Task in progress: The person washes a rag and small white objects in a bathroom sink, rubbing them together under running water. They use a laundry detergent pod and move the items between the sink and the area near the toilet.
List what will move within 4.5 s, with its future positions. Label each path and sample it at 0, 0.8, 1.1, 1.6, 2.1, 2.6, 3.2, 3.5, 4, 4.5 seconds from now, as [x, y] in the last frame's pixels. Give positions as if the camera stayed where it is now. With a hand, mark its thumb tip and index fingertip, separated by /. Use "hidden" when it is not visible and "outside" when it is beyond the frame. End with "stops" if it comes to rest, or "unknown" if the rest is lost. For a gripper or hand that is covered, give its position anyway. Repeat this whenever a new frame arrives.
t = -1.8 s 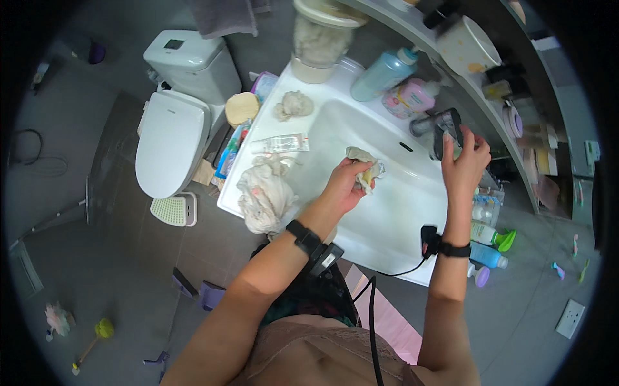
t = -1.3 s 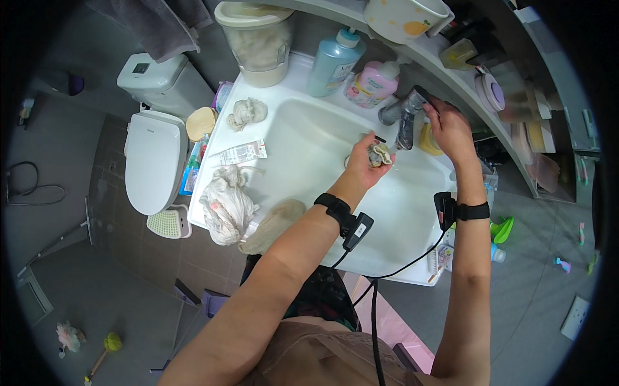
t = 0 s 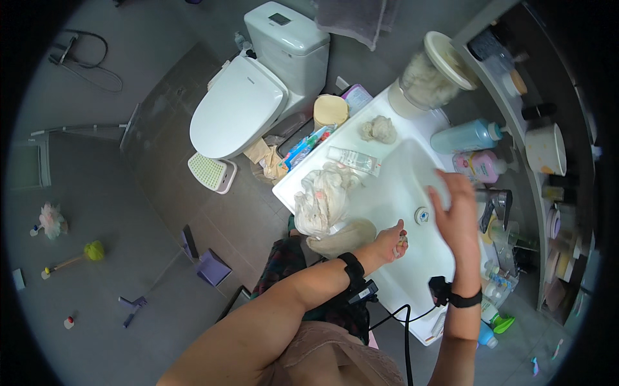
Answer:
blue laundry detergent bag: [305, 148] [275, 160] [278, 156] [428, 239] [456, 250] [448, 291] [436, 301] [437, 304] [435, 305] [438, 308]
small gray and yellow cloth: [400, 243] [339, 228] [308, 221] [394, 262] [449, 287] [455, 271] [446, 269] [445, 273] stops
left hand: [404, 230]/[406, 241] [329, 211]/[332, 218] [320, 221]/[327, 230] [369, 214]/[400, 231] [449, 274]/[453, 273] [443, 258]/[452, 261] [440, 263]/[444, 261] [442, 269]/[444, 266] [442, 269]/[446, 274] [445, 272]/[448, 271]
right hand: [433, 200]/[440, 179] [222, 143]/[228, 152] [200, 141]/[207, 146] [429, 262]/[436, 268] [467, 291]/[464, 283] [479, 314]/[474, 316] [465, 319]/[461, 325] [464, 323]/[460, 328] [464, 327]/[460, 332] [468, 332]/[463, 335]

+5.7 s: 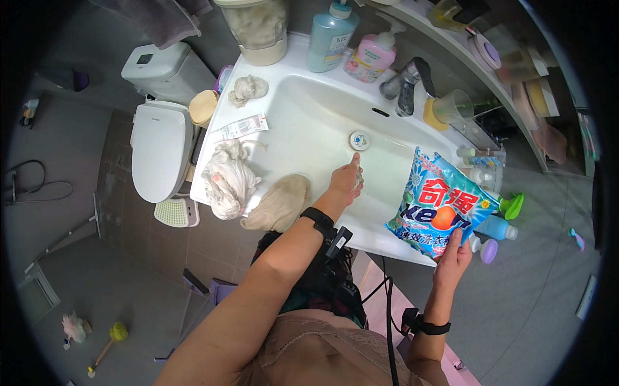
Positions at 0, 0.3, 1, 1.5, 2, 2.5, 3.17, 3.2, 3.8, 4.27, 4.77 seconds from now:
blue laundry detergent bag: [440, 206] [438, 206] [433, 204] [430, 198] [407, 204] [398, 204] [388, 212] [387, 211] [411, 168] [123, 109] [87, 119]
small gray and yellow cloth: [358, 177] [357, 170] [351, 166] stops
small crumpled white cloth: [249, 90] [249, 90] [252, 85] [296, 108] [354, 159] [349, 162] [350, 166] [348, 165] [329, 176] [298, 209] [268, 216]
left hand: [362, 174]/[362, 179] [367, 179]/[361, 185] [266, 102]/[251, 84] [286, 104]/[301, 113] [338, 151]/[351, 149] [342, 156]/[353, 158] [343, 167]/[345, 159] [341, 164]/[345, 158] [306, 174]/[315, 174] [264, 210]/[275, 208] [225, 221]/[231, 218]
right hand: [458, 242]/[447, 238] [457, 239]/[446, 236] [456, 244]/[446, 235] [457, 240]/[446, 237] [429, 229]/[426, 235] [429, 227]/[424, 235] [416, 234]/[412, 242] [415, 234]/[411, 243] [442, 227]/[431, 194] [139, 125]/[145, 120] [96, 137]/[99, 123]

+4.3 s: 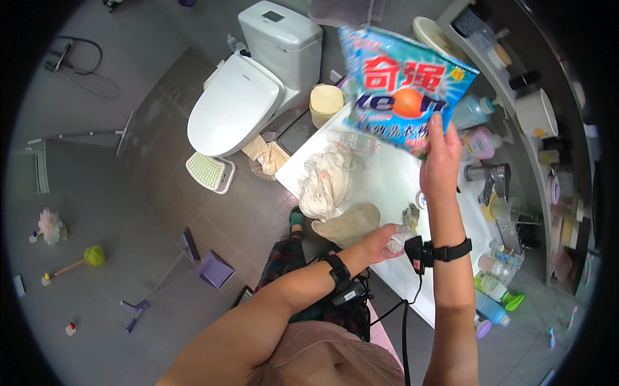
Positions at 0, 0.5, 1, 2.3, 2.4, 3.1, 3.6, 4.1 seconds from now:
blue laundry detergent bag: [401, 89] [372, 52] [235, 125] [269, 123] [275, 125] [267, 101] [252, 113] [241, 135]
small crumpled white cloth: [398, 241] [371, 235] [363, 231] [362, 204] [368, 206] [349, 207] [334, 208] [308, 200]
left hand: [403, 236]/[409, 238] [373, 231]/[377, 230] [365, 228]/[370, 226] [361, 197]/[367, 199] [366, 196]/[373, 196] [386, 198]/[392, 197] [332, 183]/[344, 187] [299, 184]/[317, 188]
right hand: [427, 127]/[417, 120] [366, 84]/[366, 70] [232, 113]/[226, 114] [284, 121]/[270, 113] [288, 122]/[276, 111] [290, 115]/[276, 106] [224, 108]/[220, 96] [232, 133]/[234, 129]

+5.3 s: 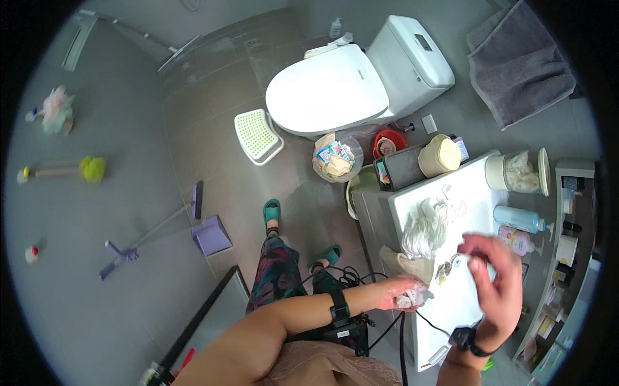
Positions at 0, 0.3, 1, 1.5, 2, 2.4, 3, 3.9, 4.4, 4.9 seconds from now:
blue laundry detergent bag: [335, 153] [335, 153] [320, 149] [344, 158] [390, 148] [439, 162] [440, 166] [433, 174] [432, 181] [432, 181]
small crumpled white cloth: [413, 297] [340, 219] [271, 181] [293, 199] [308, 177] [320, 181] [327, 182] [325, 179] [340, 178] [486, 320]
left hand: [420, 297]/[423, 300] [343, 214]/[350, 218] [267, 179]/[273, 180] [288, 196]/[294, 198] [302, 174]/[310, 175] [315, 176]/[323, 177] [326, 177]/[333, 179] [323, 174]/[329, 177] [336, 169]/[349, 176] [489, 308]/[492, 304]
right hand: [458, 271]/[459, 253] [347, 194]/[344, 186] [327, 149]/[328, 149] [353, 165]/[354, 164] [403, 161]/[399, 165] [444, 177]/[439, 180] [453, 172]/[453, 180] [407, 184]/[419, 178] [390, 178]/[402, 172] [490, 325]/[504, 309]

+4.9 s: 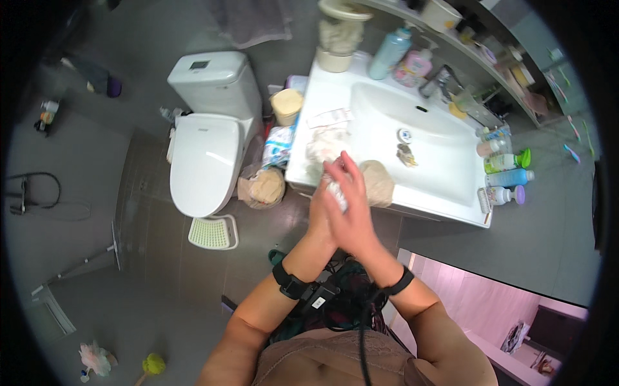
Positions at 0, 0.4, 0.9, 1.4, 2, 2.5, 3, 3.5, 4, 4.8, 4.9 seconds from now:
small crumpled white cloth: [337, 195] [432, 146] [467, 128] [451, 108] [452, 115] [453, 122] [458, 129] [464, 128] [470, 126] [469, 120] [473, 128]
chrome faucet lever: [449, 76] [449, 76] [446, 84] [447, 77] [463, 82] stops
left hand: [329, 186]/[343, 173] [465, 164]/[464, 162] [442, 124]/[441, 130] [434, 114]/[433, 118] [431, 135]/[433, 138] [428, 130]/[428, 133] [434, 137]/[436, 140] [427, 132]/[425, 133] [443, 135]/[443, 134] [440, 133]/[436, 133] [445, 137]/[442, 136]
right hand: [331, 199]/[332, 173] [469, 166]/[464, 155] [472, 93]/[465, 98] [459, 82]/[457, 84] [439, 131]/[434, 127] [436, 142]/[429, 132] [437, 140]/[433, 130] [430, 145]/[425, 132] [441, 137]/[438, 126] stops

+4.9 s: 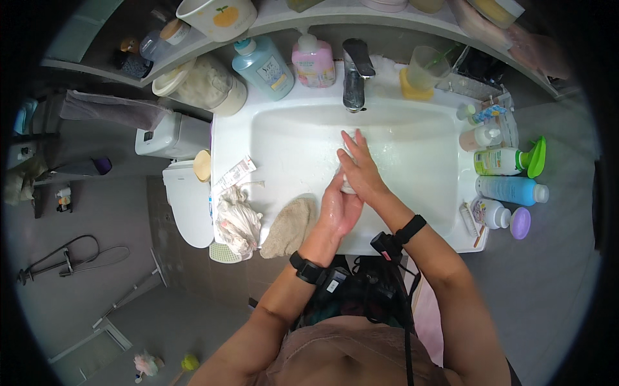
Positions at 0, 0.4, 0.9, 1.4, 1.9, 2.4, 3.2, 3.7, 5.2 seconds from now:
small gray and yellow cloth: [351, 169] [351, 169] [345, 165] [332, 184] hidden hidden [340, 173] hidden hidden
small crumpled white cloth: [346, 183] [332, 179] [318, 175] [332, 144] stops
left hand: [340, 178]/[349, 166] [326, 174]/[335, 165] [325, 176]/[320, 174] [330, 161]/[344, 157] [327, 164]/[341, 155] [328, 164]/[341, 157] [340, 168]/[354, 159] [325, 174]/[337, 157] [329, 171]/[336, 157]
right hand: [339, 175]/[337, 154] [332, 187]/[328, 167] [341, 180]/[339, 167] [329, 179]/[333, 161] [329, 166]/[326, 146] [331, 184]/[323, 160] [340, 176]/[341, 146] [325, 193]/[315, 163] [334, 195]/[328, 165]

